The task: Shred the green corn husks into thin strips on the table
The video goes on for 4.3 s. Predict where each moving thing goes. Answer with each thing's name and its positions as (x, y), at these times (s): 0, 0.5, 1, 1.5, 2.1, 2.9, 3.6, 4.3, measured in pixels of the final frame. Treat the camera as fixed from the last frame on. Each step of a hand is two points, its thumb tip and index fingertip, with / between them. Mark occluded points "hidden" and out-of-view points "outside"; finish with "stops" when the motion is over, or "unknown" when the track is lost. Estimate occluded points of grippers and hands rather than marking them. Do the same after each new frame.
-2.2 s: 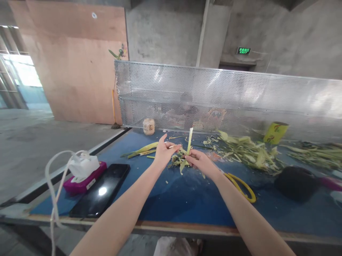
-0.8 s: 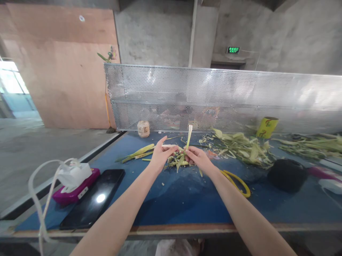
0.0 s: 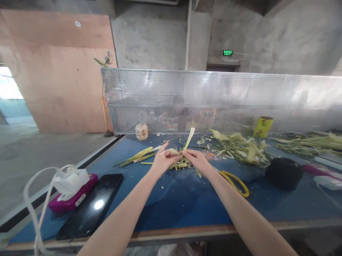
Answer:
left hand: (181, 157)/(172, 142) (186, 157)/(174, 140) (187, 160)/(175, 142) (183, 154)/(171, 139) (178, 149)/(170, 139) (181, 151)/(168, 134) (181, 156)/(165, 139) (182, 155)/(172, 134)
right hand: (184, 153)/(179, 155) (186, 150)/(182, 153) (187, 149)/(184, 154) (186, 156)/(189, 164) (184, 155)/(181, 152) (181, 153)/(181, 162) (181, 157)/(180, 155) (187, 151)/(182, 150)

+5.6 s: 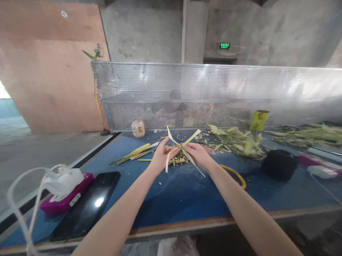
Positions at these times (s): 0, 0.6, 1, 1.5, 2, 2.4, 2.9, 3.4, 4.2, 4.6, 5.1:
left hand: (180, 150)/(170, 137) (179, 149)/(171, 138) (174, 144)/(158, 135) (176, 144)/(152, 135) (177, 147)/(157, 138) (174, 146)/(159, 142) (179, 152)/(158, 135) (177, 152)/(160, 133) (179, 152)/(172, 143) (176, 151)/(168, 145) (181, 155)/(170, 136)
right hand: (183, 146)/(179, 149) (182, 148)/(182, 151) (183, 147)/(180, 148) (181, 149)/(177, 147) (182, 148)/(185, 136) (180, 154)/(173, 153) (181, 150)/(181, 151) (181, 149)/(182, 150) (182, 150)/(183, 138) (182, 154)/(178, 153) (181, 151)/(182, 157)

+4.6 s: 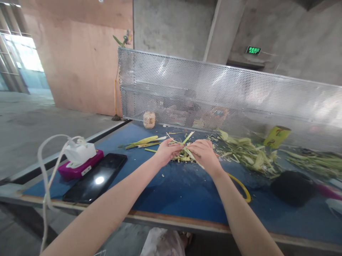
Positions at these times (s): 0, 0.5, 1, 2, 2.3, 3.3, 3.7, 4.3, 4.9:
left hand: (185, 147)/(177, 140) (189, 152)/(181, 132) (191, 152)/(183, 133) (188, 149)/(181, 139) (191, 153)/(188, 144) (188, 148)/(181, 136) (190, 153)/(186, 141) (187, 150)/(183, 141) (188, 149)/(183, 140)
right hand: (190, 152)/(186, 150) (189, 149)/(189, 155) (189, 148)/(189, 153) (190, 150)/(184, 147) (191, 150)/(183, 148) (190, 148)/(189, 148) (190, 146)/(187, 143) (193, 147)/(186, 137) (189, 148)/(186, 147)

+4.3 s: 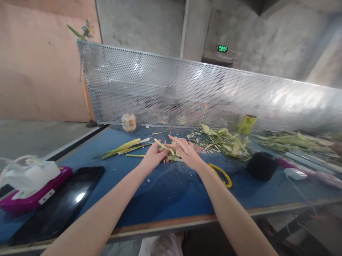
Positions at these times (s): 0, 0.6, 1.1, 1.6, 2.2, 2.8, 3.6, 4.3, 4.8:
pale green corn husk piece: (169, 149) (168, 148) (168, 147) (168, 148) (165, 147) (165, 148) (169, 150) (173, 145) (176, 144)
left hand: (170, 150)/(166, 142) (171, 149)/(166, 141) (170, 150)/(163, 140) (171, 150)/(164, 140) (169, 149)/(165, 141) (168, 151)/(166, 147) (169, 154)/(168, 142) (173, 156)/(161, 129) (172, 154)/(147, 125)
right hand: (175, 146)/(168, 138) (172, 148)/(169, 147) (172, 152)/(171, 150) (174, 149)/(173, 148) (169, 153)/(165, 153) (170, 153)/(162, 154) (171, 157)/(170, 152) (171, 154)/(173, 141) (174, 150)/(173, 141)

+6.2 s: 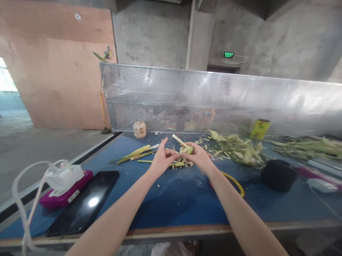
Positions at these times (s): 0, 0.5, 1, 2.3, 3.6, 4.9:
pale green corn husk piece: (186, 149) (187, 148) (182, 150) (180, 149) (179, 151) (171, 144)
left hand: (180, 155)/(167, 138) (183, 160)/(173, 143) (176, 148)/(159, 136) (183, 156)/(163, 143) (183, 159)/(165, 138) (174, 148)/(169, 138)
right hand: (182, 154)/(183, 145) (187, 148)/(190, 146) (181, 155)/(181, 145) (181, 153)/(178, 142) (181, 157)/(182, 148) (186, 154)/(186, 154)

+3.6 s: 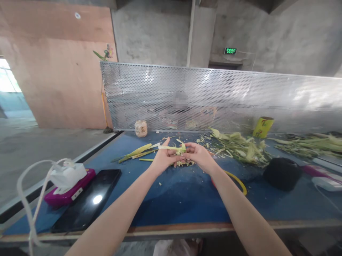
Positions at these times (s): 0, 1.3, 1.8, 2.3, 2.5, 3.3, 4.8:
pale green corn husk piece: (181, 149) (173, 142) (184, 152) (185, 148) (187, 147) (184, 150) (181, 152)
left hand: (184, 158)/(166, 137) (176, 146)/(170, 136) (185, 158)/(177, 140) (181, 154)/(172, 138) (181, 155)/(173, 139) (179, 149)/(170, 135) (184, 162)/(182, 150)
right hand: (182, 155)/(183, 146) (187, 153)/(188, 152) (181, 156)/(176, 153) (183, 152)/(180, 153) (183, 151)/(184, 150) (181, 152)/(181, 154) (180, 152)/(180, 154)

